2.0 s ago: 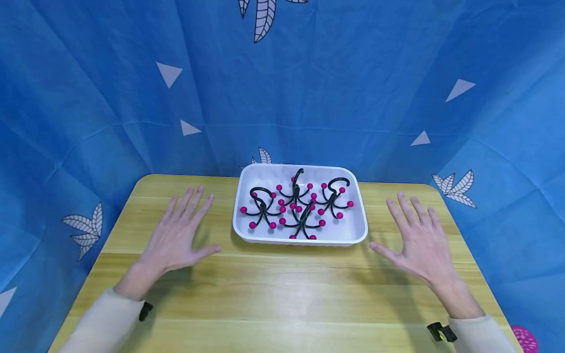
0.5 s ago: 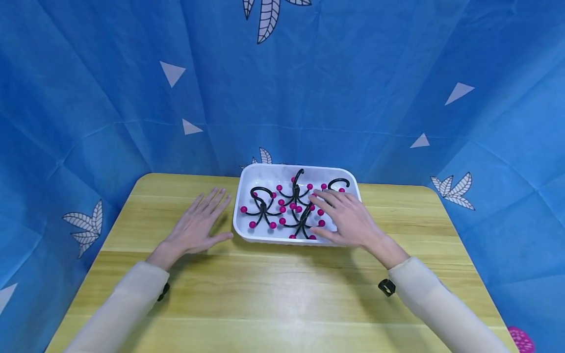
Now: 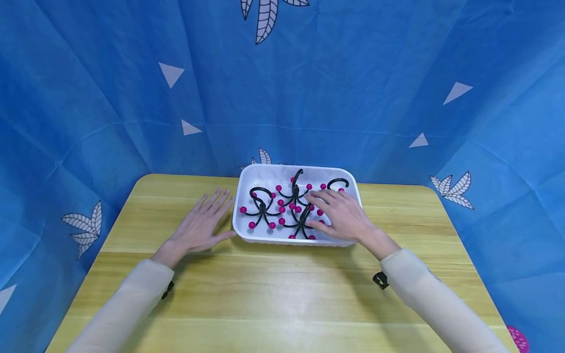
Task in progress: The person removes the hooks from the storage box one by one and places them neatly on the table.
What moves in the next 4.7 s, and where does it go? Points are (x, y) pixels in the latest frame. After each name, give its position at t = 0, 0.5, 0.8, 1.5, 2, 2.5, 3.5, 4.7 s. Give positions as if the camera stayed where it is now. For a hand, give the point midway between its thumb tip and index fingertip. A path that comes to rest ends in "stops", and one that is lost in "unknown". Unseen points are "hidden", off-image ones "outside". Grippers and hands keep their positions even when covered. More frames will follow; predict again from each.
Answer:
black multi-prong hook with pink ball tips: (301, 222) (301, 222) (301, 222) (301, 221) (300, 220) (301, 217) (301, 218) (271, 263)
right hand: (306, 209) (305, 207) (306, 208) (309, 207) (307, 209) (310, 205) (311, 208) (279, 253)

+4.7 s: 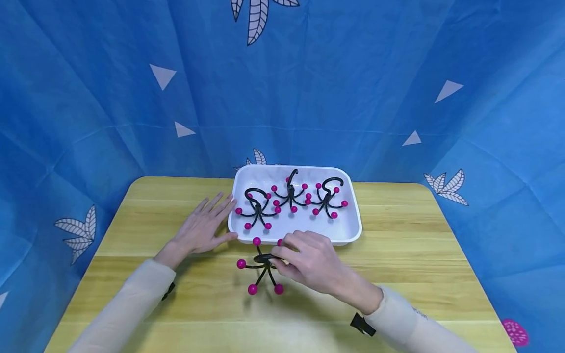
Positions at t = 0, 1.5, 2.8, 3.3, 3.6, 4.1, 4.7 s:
black multi-prong hook with pink ball tips: (266, 265) (235, 282) stops
right hand: (274, 254) (239, 271) (235, 269) (238, 258) (247, 241) (256, 219) (257, 200)

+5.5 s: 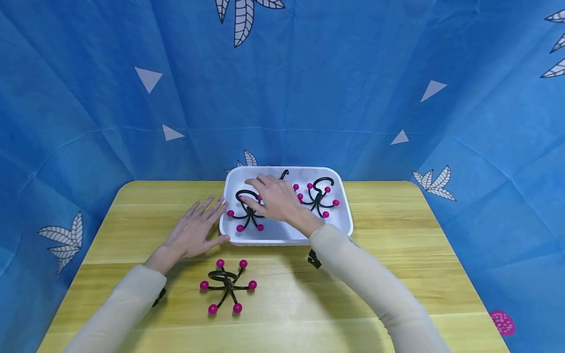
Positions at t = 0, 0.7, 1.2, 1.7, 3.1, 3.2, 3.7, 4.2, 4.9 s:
black multi-prong hook with pink ball tips: (250, 211) (250, 211) (250, 209) (250, 209) (250, 210) (251, 211) (252, 213) (258, 217) (269, 229)
right hand: (247, 190) (247, 189) (251, 190) (252, 191) (255, 196) (256, 196) (260, 198) (266, 201) (278, 213)

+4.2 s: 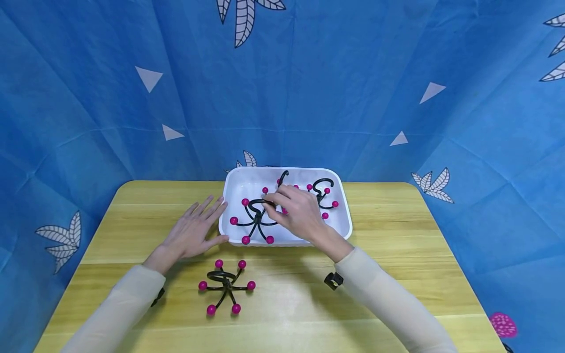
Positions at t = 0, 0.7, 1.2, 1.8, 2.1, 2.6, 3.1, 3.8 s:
black multi-prong hook with pink ball tips: (258, 218) (269, 230) (280, 245) (287, 264) (288, 273) (287, 280) stops
right hand: (266, 201) (278, 214) (291, 230) (298, 252) (298, 259) (295, 267) stops

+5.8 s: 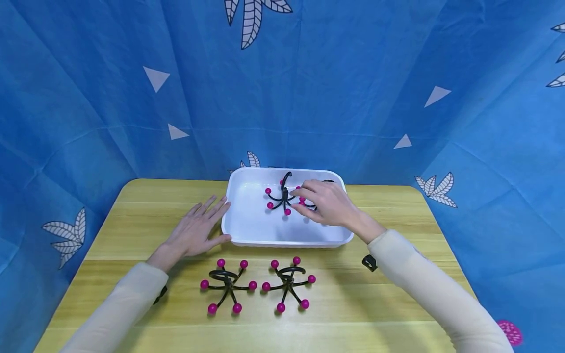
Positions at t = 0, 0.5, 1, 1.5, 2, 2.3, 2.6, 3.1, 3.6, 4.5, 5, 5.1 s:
right hand: (292, 200) (287, 184) (287, 182) (286, 181) (287, 180) (289, 180) (290, 180) (288, 180) (286, 183) (285, 186) (291, 190) (293, 191)

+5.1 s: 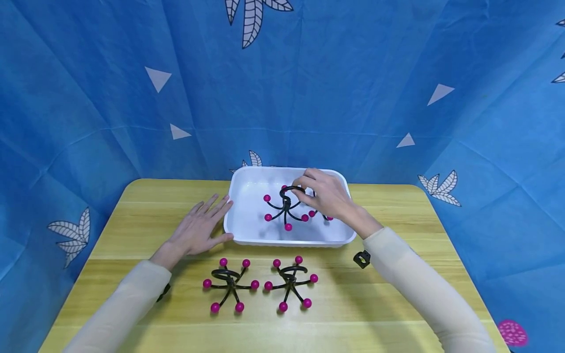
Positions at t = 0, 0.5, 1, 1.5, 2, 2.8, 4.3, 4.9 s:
black multi-prong hook with pink ball tips: (287, 204) (295, 211) (306, 216) (320, 229) (337, 245) (348, 266) (346, 279) (346, 280)
right hand: (295, 191) (306, 197) (317, 202) (333, 214) (352, 232) (365, 254) (359, 270) (358, 264)

